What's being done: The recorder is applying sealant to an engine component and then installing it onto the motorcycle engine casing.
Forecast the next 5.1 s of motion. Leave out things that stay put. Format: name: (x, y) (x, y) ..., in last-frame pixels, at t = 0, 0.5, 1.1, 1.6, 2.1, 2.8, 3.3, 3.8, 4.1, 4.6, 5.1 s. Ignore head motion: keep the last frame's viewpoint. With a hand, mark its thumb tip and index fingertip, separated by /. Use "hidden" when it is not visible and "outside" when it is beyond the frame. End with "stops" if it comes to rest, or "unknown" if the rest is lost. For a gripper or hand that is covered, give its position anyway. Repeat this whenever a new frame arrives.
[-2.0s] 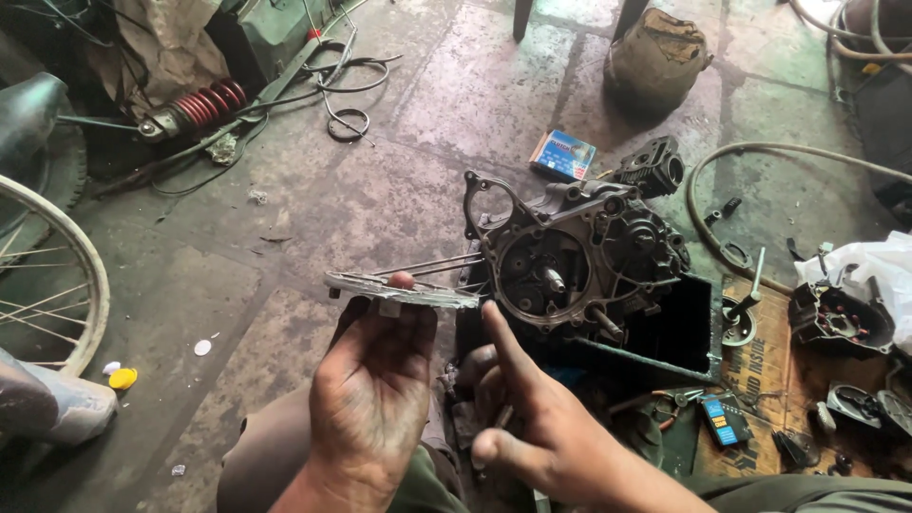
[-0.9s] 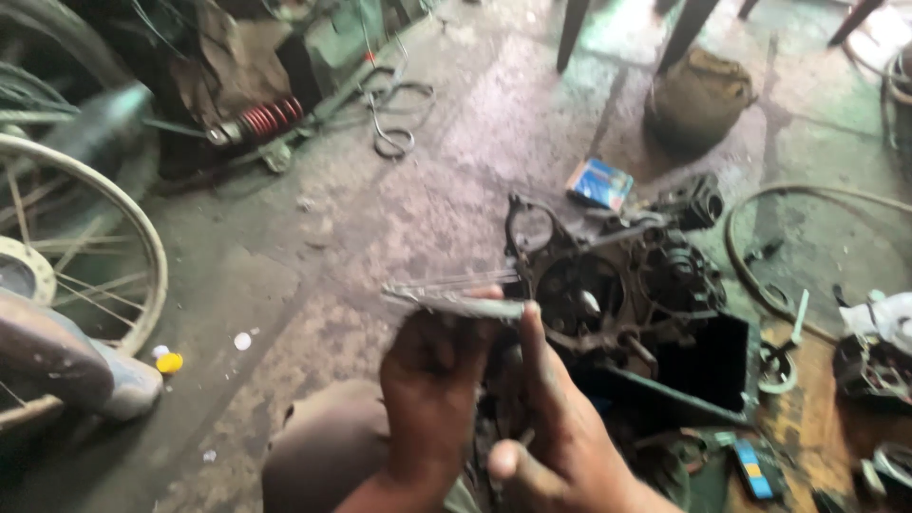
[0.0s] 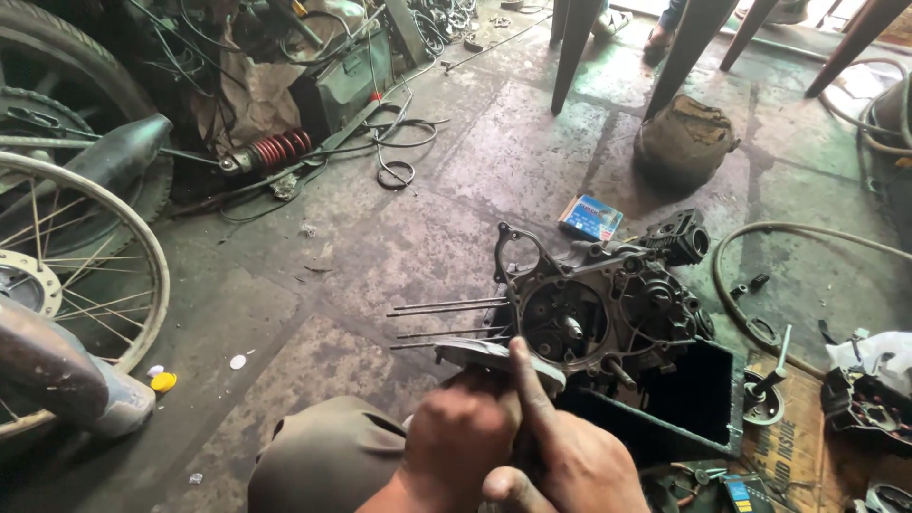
round silver metal plate: (497, 363) (546, 431) (573, 477) (591, 493) (579, 499) outside (562, 477) (474, 363) (489, 361) (500, 361) (498, 358)
left hand: (505, 413)/(508, 403) (528, 477)/(527, 471) outside outside outside outside outside (486, 372)/(458, 374) (500, 366)/(472, 368) (515, 367)/(485, 366) (510, 364)/(484, 365)
right hand: (489, 479)/(534, 339) outside/(599, 384) (682, 508)/(569, 429) (666, 393)/(539, 398) (782, 451)/(611, 374) (745, 414)/(598, 378) (657, 402)/(622, 383) (607, 473)/(598, 450) (610, 479)/(613, 481) (592, 472)/(591, 470) (584, 476)/(585, 474)

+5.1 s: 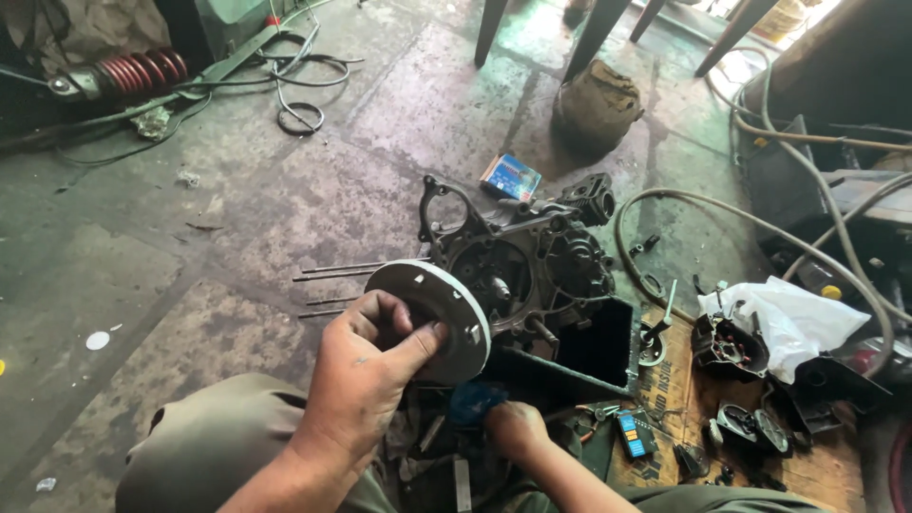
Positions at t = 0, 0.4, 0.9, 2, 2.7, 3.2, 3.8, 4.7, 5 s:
round silver metal plate: (426, 323) (414, 309) (410, 308) (437, 323) (618, 332) (585, 323) (567, 341) (496, 305) (493, 301)
left hand: (439, 329)/(411, 331) (420, 316)/(391, 314) (419, 315)/(389, 315) (457, 316)/(435, 322) (528, 367)/(526, 345) (585, 416)/(569, 377) (589, 422)/(580, 411) (526, 356)/(517, 360) (525, 348)/(518, 357)
right hand: (494, 433)/(495, 431) (490, 420)/(483, 416) (502, 423)/(502, 421) (486, 345)/(495, 305) (673, 358)/(656, 311) (643, 310)/(640, 285) (618, 323)/(611, 292) (519, 278)/(514, 261) (515, 275)/(512, 257)

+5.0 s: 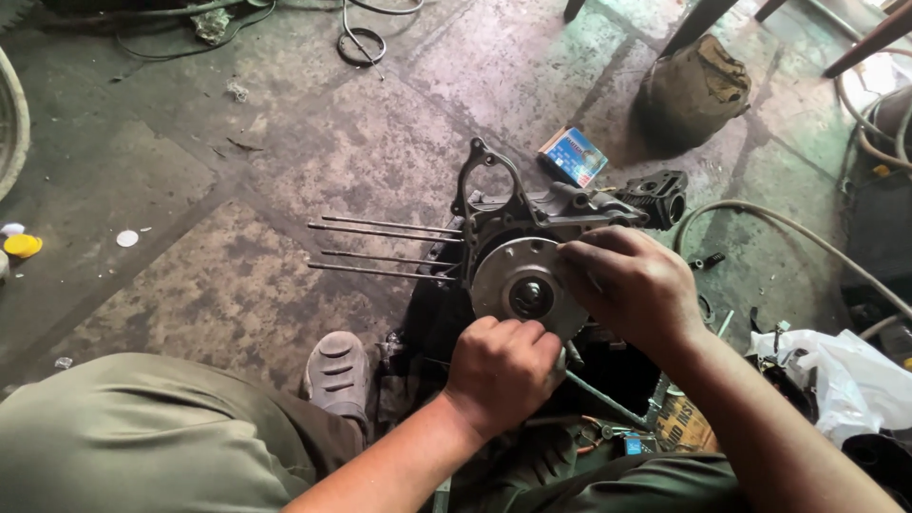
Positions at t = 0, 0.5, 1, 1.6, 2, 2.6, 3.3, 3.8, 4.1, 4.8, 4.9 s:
round silver metal plate: (529, 294) (531, 287) (527, 282) (525, 278) (526, 279) (527, 277) (526, 273) stops
left hand: (549, 353)/(539, 361) (547, 341)/(539, 352) (544, 334)/(537, 344) (542, 328)/(536, 340) (541, 326)/(535, 339) (537, 321)/(533, 331) (493, 267)/(439, 224) (496, 272)/(426, 205) (497, 272)/(429, 205) (501, 298)/(452, 220) (501, 296)/(452, 219)
right hand: (562, 271)/(564, 250) (566, 266)/(566, 246) (564, 262)/(564, 242) (561, 258)/(558, 240) (565, 259)/(559, 241) (565, 258)/(560, 237) (566, 257)/(568, 231) (571, 277)/(614, 180) (569, 274)/(614, 183) (568, 293)/(601, 187) (567, 290)/(602, 184)

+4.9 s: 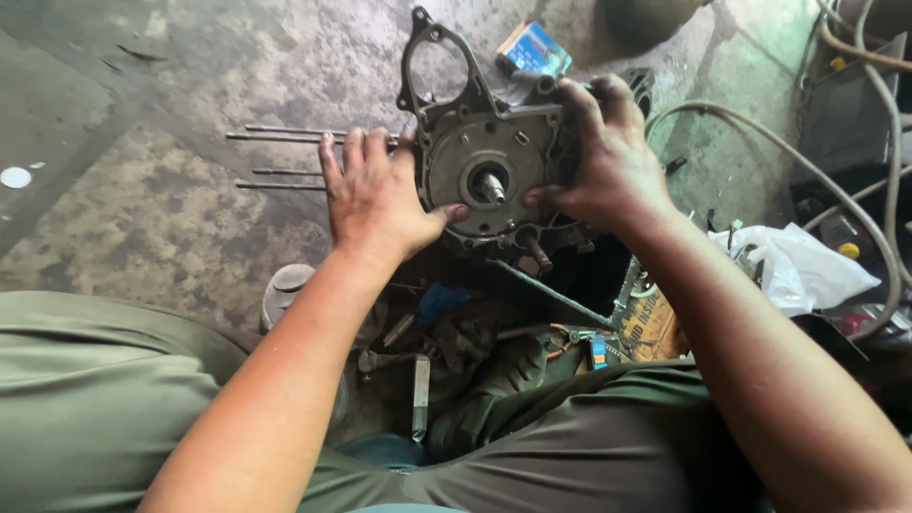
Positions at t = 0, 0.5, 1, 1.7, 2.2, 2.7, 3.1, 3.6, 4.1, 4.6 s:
round silver metal plate: (486, 180) (492, 179) (491, 173) (495, 185) (494, 183) (489, 178) (491, 176) (492, 170) (496, 166) (502, 167)
left hand: (463, 213)/(403, 130) (467, 213)/(407, 143) (464, 209)/(410, 133) (459, 152)/(413, 143) (457, 155)/(412, 140) (456, 154)/(415, 140) (463, 215)/(417, 135) (468, 207)/(417, 134) (469, 207)/(417, 136) (477, 203)/(427, 122)
right hand: (534, 203)/(569, 76) (527, 214)/(568, 78) (532, 207)/(576, 72) (536, 159)/(578, 92) (534, 167)/(578, 89) (528, 165)/(575, 86) (526, 208)/(573, 80) (523, 206)/(573, 79) (523, 205)/(578, 77) (747, 303)/(792, 225)

